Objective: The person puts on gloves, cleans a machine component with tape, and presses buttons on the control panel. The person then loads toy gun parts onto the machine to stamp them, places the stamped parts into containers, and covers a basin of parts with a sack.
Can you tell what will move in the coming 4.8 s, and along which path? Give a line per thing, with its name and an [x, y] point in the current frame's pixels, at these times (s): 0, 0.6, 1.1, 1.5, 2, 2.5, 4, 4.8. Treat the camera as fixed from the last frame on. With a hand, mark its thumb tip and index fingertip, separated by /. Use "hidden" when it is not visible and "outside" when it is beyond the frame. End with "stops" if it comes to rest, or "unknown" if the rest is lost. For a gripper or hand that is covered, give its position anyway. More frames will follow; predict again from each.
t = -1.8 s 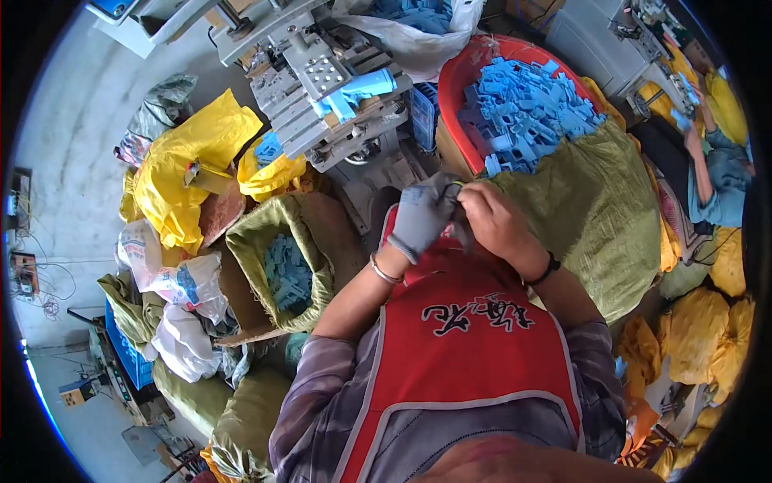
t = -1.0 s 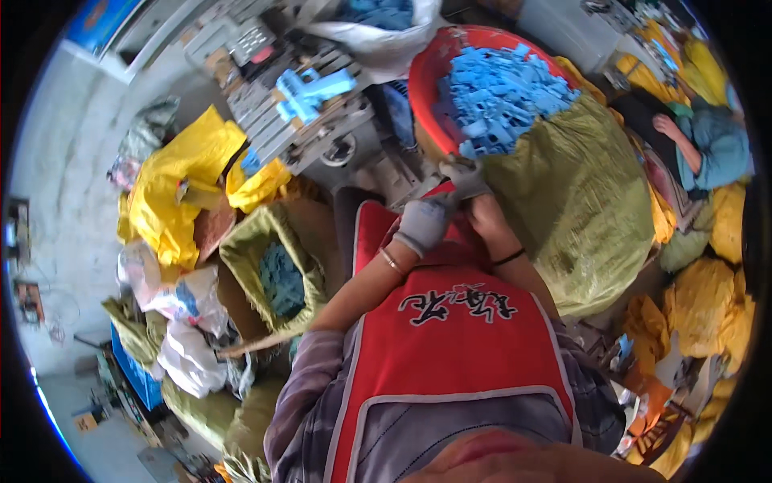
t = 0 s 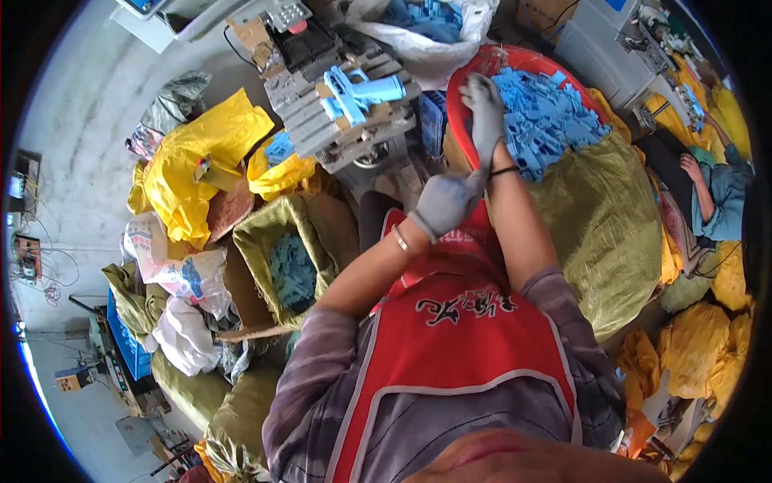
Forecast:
light blue toy gun shell: [358, 93] [346, 103] [239, 168] hidden hidden hidden hidden hidden
light blue toy gun shell: hidden hidden hidden hidden hidden [502, 124] [367, 105] [367, 105]
left hand: [480, 194]/[479, 182] [392, 216]/[385, 198] [260, 185]/[244, 181] [281, 169]/[269, 162] [328, 229]/[328, 224] [331, 218]/[329, 206] [355, 231]/[356, 219] [433, 201]/[438, 195]
right hand: [474, 84]/[471, 77] [398, 120]/[387, 82] [425, 199]/[412, 175] [476, 218]/[474, 201] [528, 169]/[523, 159] [518, 144]/[510, 124] [522, 162]/[519, 145] [470, 201]/[476, 168]

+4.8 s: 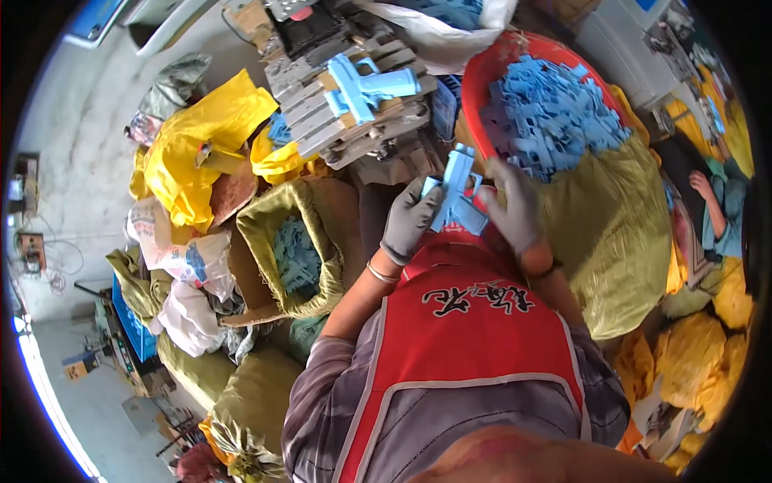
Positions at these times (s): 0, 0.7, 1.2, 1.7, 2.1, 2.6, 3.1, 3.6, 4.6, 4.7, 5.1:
light blue toy gun shell: [365, 87] [365, 87] [365, 87] [365, 87] [277, 121] [250, 148] hidden hidden hidden hidden hidden
light blue toy gun shell: [456, 196] [462, 167] [504, 125] [466, 60] [371, 80] [370, 90] stops
light blue toy gun shell: hidden hidden hidden hidden hidden hidden hidden hidden [444, 188] [448, 182] [476, 78]
left hand: [441, 192]/[447, 185] [417, 180]/[424, 165] [332, 130]/[317, 110] [350, 107]/[335, 89] [278, 152]/[262, 145] [253, 174]/[241, 173] [312, 192]/[312, 189] [347, 197]/[344, 187] [419, 183]/[424, 169] [406, 174]/[407, 158] [350, 115]/[342, 96]
right hand: [481, 194]/[489, 158] [478, 200]/[486, 170] [519, 158]/[509, 141] [491, 93]/[485, 67] [413, 93]/[394, 65] [454, 112]/[438, 81] [572, 162]/[573, 153] [546, 161]/[552, 140] [465, 222]/[466, 182] [471, 213]/[473, 174] [499, 114]/[494, 87]

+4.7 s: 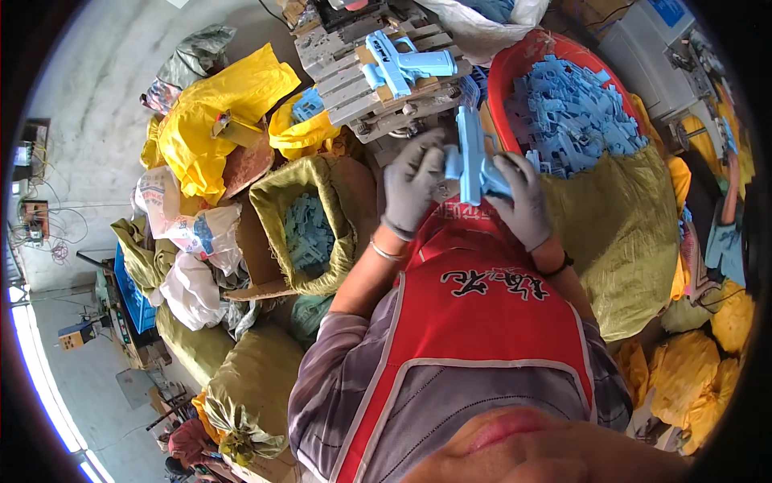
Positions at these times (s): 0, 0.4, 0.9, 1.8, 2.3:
light blue toy gun shell: [403, 64] [403, 64] [270, 103] [284, 106] [262, 110]
light blue toy gun shell: [474, 159] [508, 63] [396, 65] [402, 63] [402, 63]
left hand: [435, 148]/[436, 133] [383, 87]/[376, 69] [271, 135]/[263, 130] [283, 132]/[278, 129] [270, 129]/[264, 131]
right hand: [492, 194]/[498, 155] [527, 100]/[523, 75] [444, 80]/[418, 55] unknown

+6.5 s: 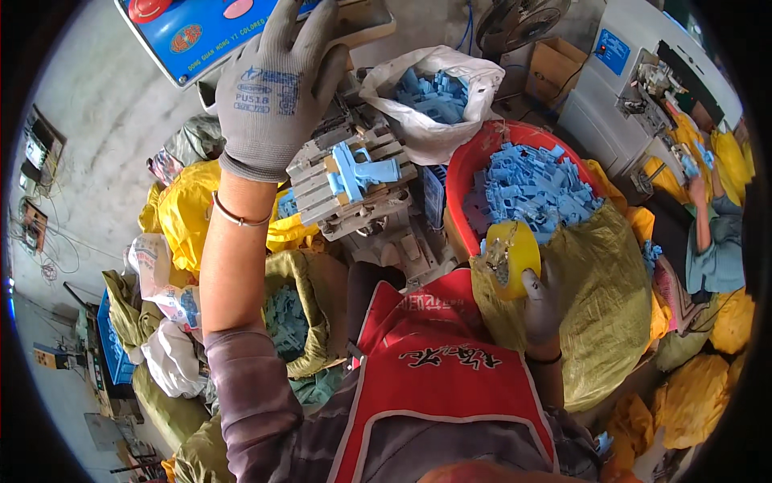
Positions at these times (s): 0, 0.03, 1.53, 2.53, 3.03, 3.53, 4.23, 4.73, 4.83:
roll of yellowish packing tape: [513, 260] [512, 259] [389, 219] [351, 191] [333, 186] [380, 189] [388, 191] [394, 206] [393, 214]
left hand: [337, 51]/outside [336, 50]/outside [325, 168]/[332, 166] [296, 156]/[299, 131] [276, 142]/[300, 131] [294, 140]/[311, 123] [330, 146]/[334, 126] [308, 164]/[319, 160] [316, 177]/[329, 170]
right hand: [530, 271]/[520, 248] [529, 271]/[520, 249] [406, 251]/[404, 229] [358, 243]/[361, 206] [345, 239]/[352, 204] [379, 243]/[383, 201] [406, 220]/[401, 195] [422, 232]/[414, 200] [425, 238]/[416, 204]

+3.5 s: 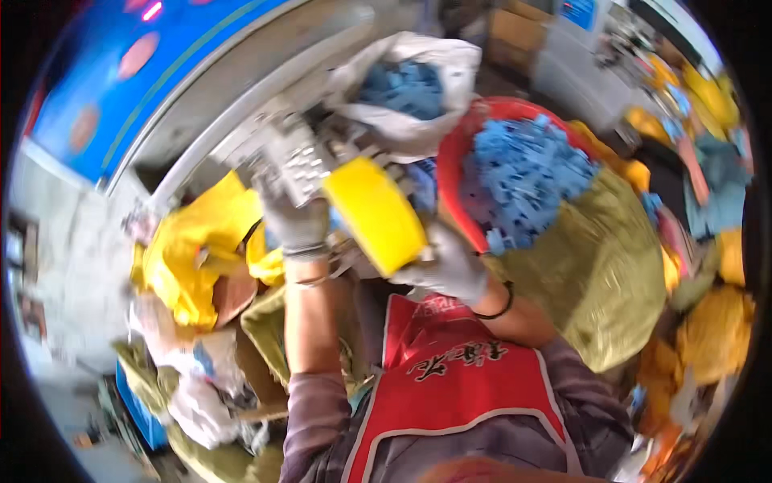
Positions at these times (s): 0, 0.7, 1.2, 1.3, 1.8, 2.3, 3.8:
roll of yellowish packing tape: [374, 215] [382, 214] [394, 231] [397, 241] [420, 259] [396, 270] [384, 213]
left hand: [263, 179]/[276, 154] [303, 174]/[303, 150] [285, 202]/[296, 193] [298, 216]/[310, 203] [357, 251]/[371, 230] [325, 242]/[327, 215] [271, 196]/[277, 166]
right hand: [388, 278]/[381, 230] [416, 251]/[400, 218] [437, 261]/[417, 222] [442, 268]/[420, 226] [458, 281]/[426, 251] [422, 299]/[406, 268] [415, 252]/[405, 219]

